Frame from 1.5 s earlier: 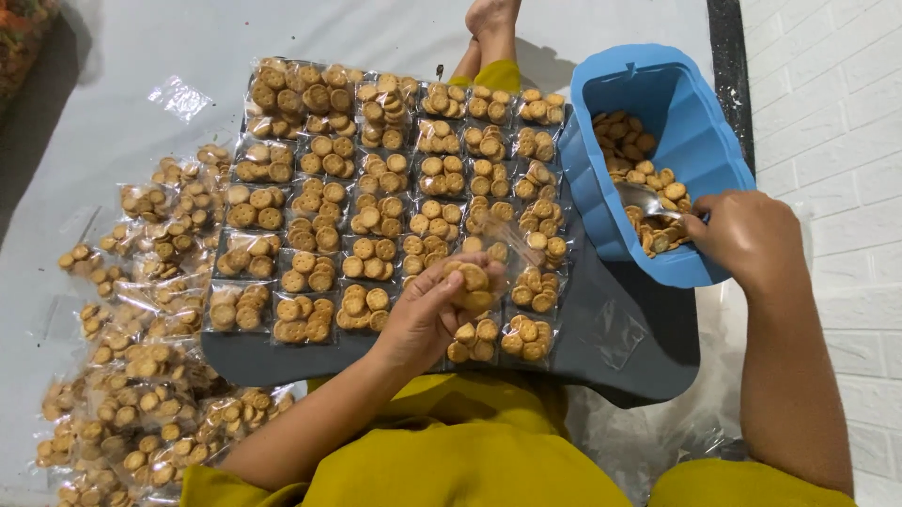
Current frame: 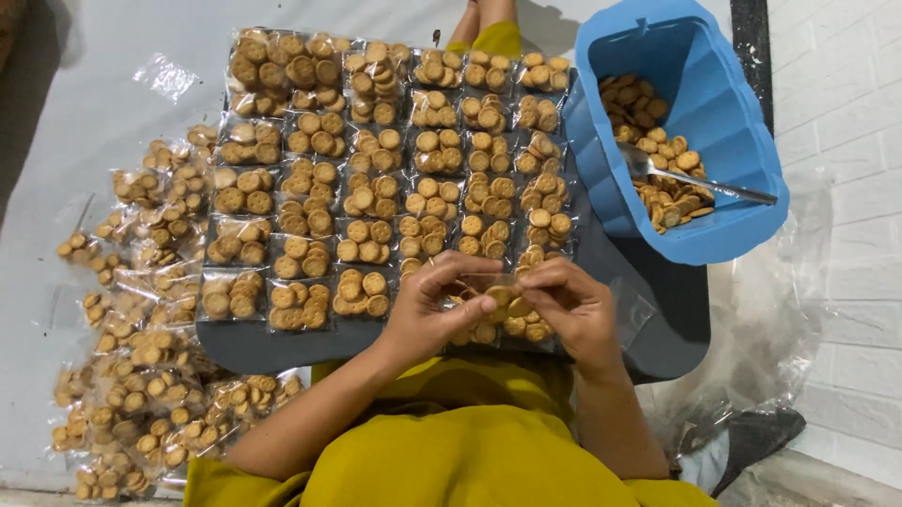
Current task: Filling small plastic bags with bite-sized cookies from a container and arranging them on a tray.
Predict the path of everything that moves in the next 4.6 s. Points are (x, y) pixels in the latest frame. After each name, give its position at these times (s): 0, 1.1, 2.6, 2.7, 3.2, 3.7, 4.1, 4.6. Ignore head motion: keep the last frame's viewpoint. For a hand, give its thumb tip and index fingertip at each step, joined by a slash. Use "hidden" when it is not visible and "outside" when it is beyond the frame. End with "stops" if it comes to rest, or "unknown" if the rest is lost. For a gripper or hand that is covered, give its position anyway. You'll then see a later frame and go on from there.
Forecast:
small clear cookie bag: (505, 299) (505, 292) (306, 112) (272, 104) (264, 111) stops
small clear cookie bag: (630, 313) (630, 313) (630, 313) (630, 313) (630, 313) (630, 313) (628, 273) (489, 285)
left hand: (501, 304)/(500, 268) (503, 306)/(501, 266) (294, 119)/(268, 86) (264, 106)/(246, 75) (248, 115)/(221, 85) (294, 203)/(281, 170) (422, 284)/(426, 247) (494, 265)/(507, 252)
right hand: (524, 291)/(521, 282) (533, 290)/(527, 292) (529, 292)/(532, 254) (535, 290)/(538, 252) (561, 292)/(567, 256) (611, 306)/(630, 277) (633, 297)/(639, 289) (493, 306)/(515, 280)

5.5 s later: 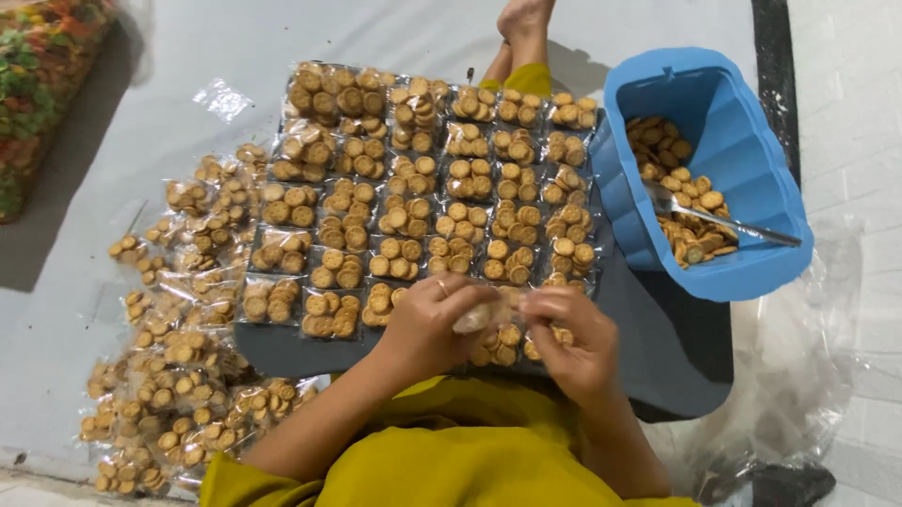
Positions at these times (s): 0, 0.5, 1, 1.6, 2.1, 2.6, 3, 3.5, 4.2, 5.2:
metal spoon: (712, 218) (712, 218) (712, 218) (712, 218) (712, 218) (712, 218) (712, 218) (712, 218) (681, 204) (694, 212)
small clear cookie bag: (493, 313) (522, 354) (486, 291) (482, 310) (510, 293) (495, 279) (503, 289) (503, 309) (493, 298) (486, 302)
left hand: (493, 316)/(496, 296) (494, 377)/(526, 297) (449, 289)/(441, 222) (476, 300)/(463, 242) (457, 279)/(460, 239) (463, 284)/(465, 273) (480, 315)/(485, 251) (502, 346)/(506, 264) (443, 286)/(502, 286) (439, 291)/(498, 287)
right hand: (521, 315)/(516, 307) (554, 364)/(542, 353) (567, 309)/(578, 283) (498, 308)/(499, 292) (515, 321)/(518, 290) (504, 319)/(513, 289) (504, 320)/(507, 281) (500, 337)/(498, 291) (706, 212)/(714, 218) (731, 211)/(732, 226)

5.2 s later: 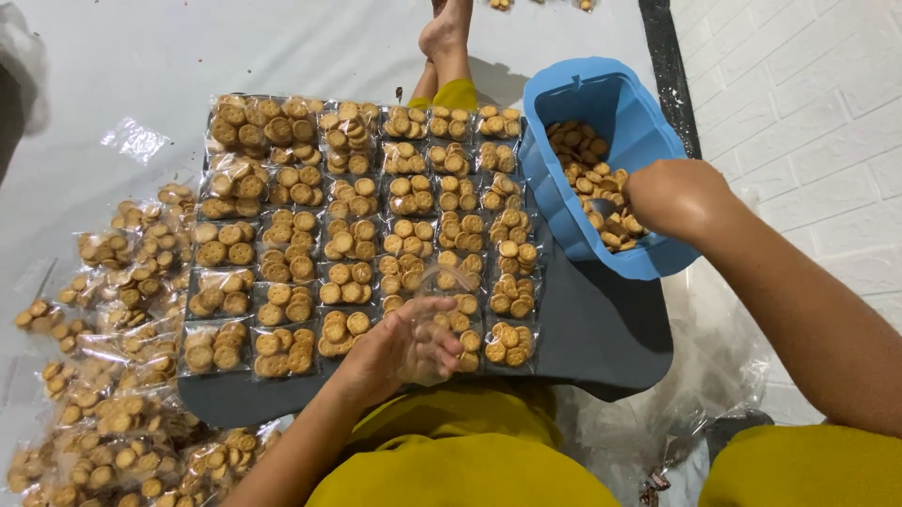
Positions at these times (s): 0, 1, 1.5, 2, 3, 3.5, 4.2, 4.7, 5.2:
metal spoon: (617, 206) (615, 195) (620, 201) (639, 199) (539, 216) (543, 225) (610, 141) (596, 165) (589, 185)
small clear cookie bag: (440, 317) (440, 311) (447, 306) (474, 293) (491, 290) (483, 269) (455, 270) (450, 262) (440, 267)
left hand: (391, 313)/(450, 300) (391, 293)/(450, 296) (409, 288)/(462, 291) (444, 274)/(493, 280) (458, 271)/(510, 275) (479, 314)/(475, 289) (434, 291)/(435, 278) (431, 269)/(431, 262) (426, 264)/(426, 265)
right hand: (648, 202)/(651, 215) (630, 200)/(627, 196) (644, 207)/(640, 203) (666, 207)/(662, 202) (544, 247)/(551, 193) (561, 238)/(557, 247) (638, 160)/(624, 156) (609, 168)/(623, 168) (606, 187)/(613, 187)

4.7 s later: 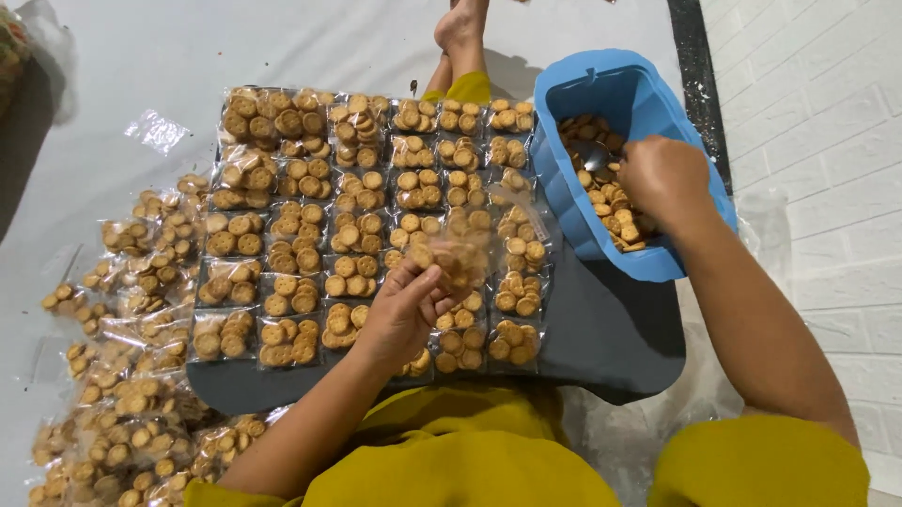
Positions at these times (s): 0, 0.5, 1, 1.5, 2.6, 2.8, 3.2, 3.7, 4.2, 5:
metal spoon: (609, 163) (602, 183) (628, 185) (611, 211) (642, 168) (656, 153) (629, 195) (602, 191) stops
small clear cookie bag: (458, 259) (448, 264) (450, 265) (458, 271) (438, 248) (441, 254) (421, 250) (427, 256) (470, 286) (491, 319)
left hand: (438, 266)/(438, 259) (433, 260)/(433, 261) (429, 267)/(444, 257) (440, 277)/(451, 264) (438, 280)/(431, 257) (440, 283)/(432, 268) (421, 268)/(423, 247) (424, 268)/(429, 251) (473, 298)/(467, 279) (478, 317)/(475, 303)
right hand: (623, 166)/(637, 167) (619, 185)/(626, 186) (648, 189)/(657, 185) (647, 219)/(643, 208) (683, 176)/(693, 163) (697, 160)/(708, 149) (646, 201)/(654, 202) (591, 257)/(596, 233) (492, 286)/(477, 269) (500, 317)/(496, 304)

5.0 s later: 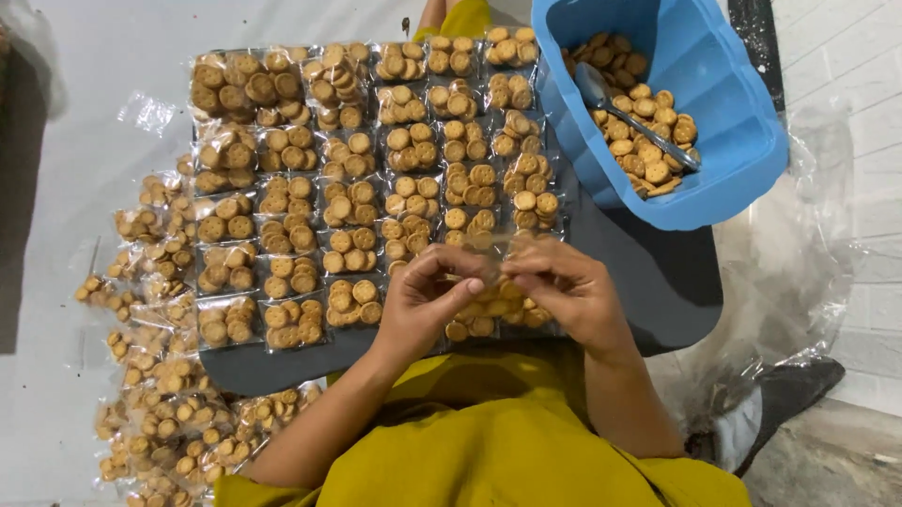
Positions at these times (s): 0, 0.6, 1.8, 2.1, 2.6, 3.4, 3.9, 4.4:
small clear cookie bag: (500, 289) (504, 304) (471, 281) (289, 116) (288, 123) (255, 131) stops
left hand: (488, 285)/(484, 269) (488, 311)/(492, 259) (456, 298)/(462, 242) (295, 127)/(269, 77) (295, 111)/(274, 80) (68, 341)/outside (362, 308)/(375, 294) (444, 356)/(454, 332)
right hand: (512, 282)/(508, 269) (531, 285)/(521, 299) (492, 299)/(488, 256) (551, 276)/(560, 223) (586, 285)/(595, 241) (774, 316)/(813, 313) (639, 321)/(654, 322) (683, 319)/(678, 324)

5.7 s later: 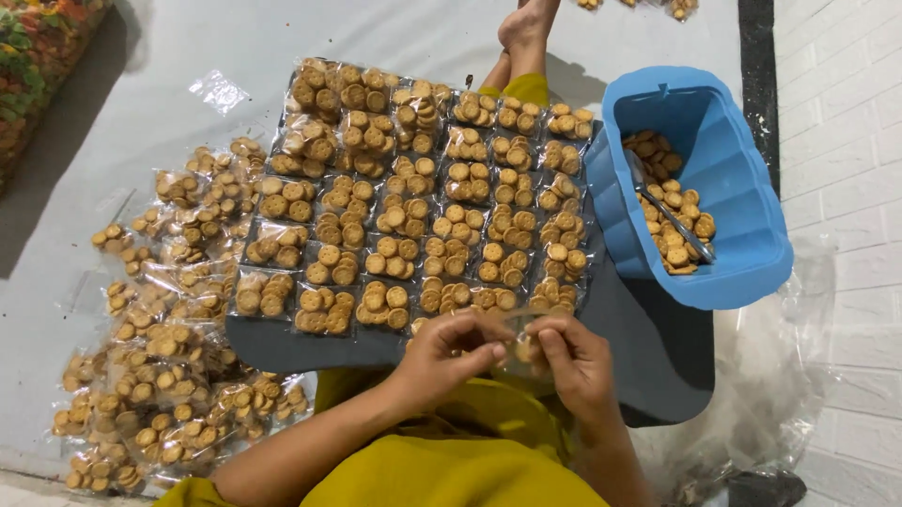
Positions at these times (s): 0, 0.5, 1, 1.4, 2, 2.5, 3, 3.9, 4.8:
small clear cookie bag: (521, 345) (490, 301) (492, 299) (503, 295) (501, 303) (535, 349) (495, 307) (504, 330) (494, 331)
left hand: (500, 354)/(508, 345) (466, 294)/(464, 284) (489, 298)/(486, 291) (483, 307)/(485, 305) (474, 299)/(477, 302) (511, 365)/(516, 274) (467, 306)/(475, 242) (476, 319)/(484, 308) (477, 327)/(479, 312)
right hand: (540, 335)/(529, 335) (535, 350)/(539, 289) (511, 340)/(544, 292) (528, 310)/(538, 281) (525, 316)/(549, 266) (559, 337)/(559, 347) (623, 304)/(611, 297) (550, 333)/(564, 301) (511, 350)/(508, 332)

